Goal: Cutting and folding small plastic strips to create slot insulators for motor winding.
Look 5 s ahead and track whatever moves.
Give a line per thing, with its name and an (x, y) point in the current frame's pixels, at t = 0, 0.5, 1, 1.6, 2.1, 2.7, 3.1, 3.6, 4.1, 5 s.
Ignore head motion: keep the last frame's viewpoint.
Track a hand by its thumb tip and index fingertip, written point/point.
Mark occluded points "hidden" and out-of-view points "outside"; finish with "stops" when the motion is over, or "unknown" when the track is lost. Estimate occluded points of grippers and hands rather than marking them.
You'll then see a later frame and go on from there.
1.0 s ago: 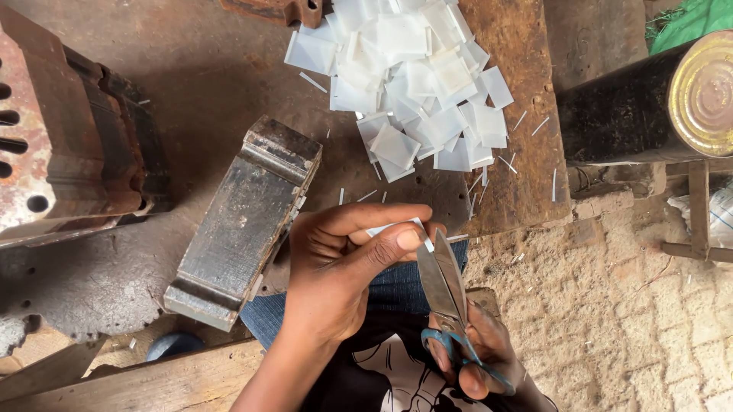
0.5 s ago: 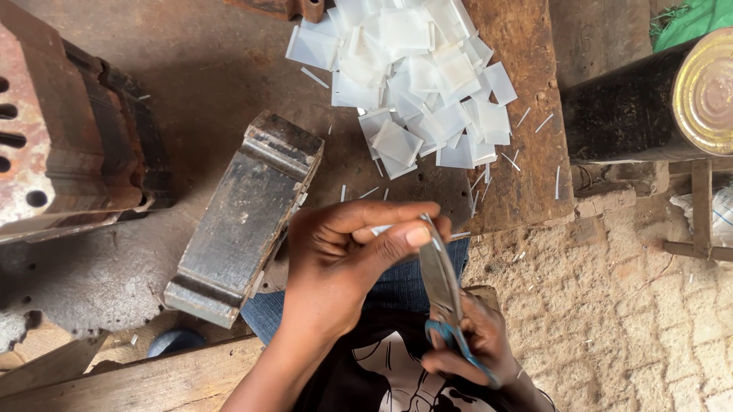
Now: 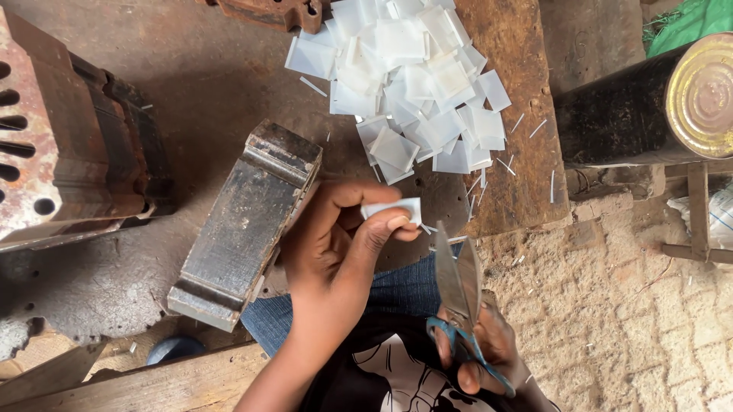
blue-handled metal scissors: (463, 322) (454, 317) (453, 314) (557, 134) (521, 118) stops
small translucent white plastic strip: (393, 211) (400, 227) (400, 226) (403, 215) (423, 281) (377, 285) (313, 206) hidden hidden hidden
left hand: (394, 218)/(388, 200) (417, 231)/(425, 210) (416, 229)/(427, 212) (387, 230)/(397, 216) (427, 316)/(418, 304) (370, 302)/(359, 290) (276, 357)/(271, 364) outside/(197, 146) outside/(194, 146) (244, 342)/(222, 360)
right hand: (465, 381)/(482, 303) (475, 379)/(477, 298) (477, 370)/(464, 291) (547, 209)/(554, 188) (485, 259)/(474, 243) (389, 308)/(387, 270) (327, 208)/(332, 199) (310, 211)/(311, 204) (310, 183)/(330, 179) (538, 197)/(549, 194)

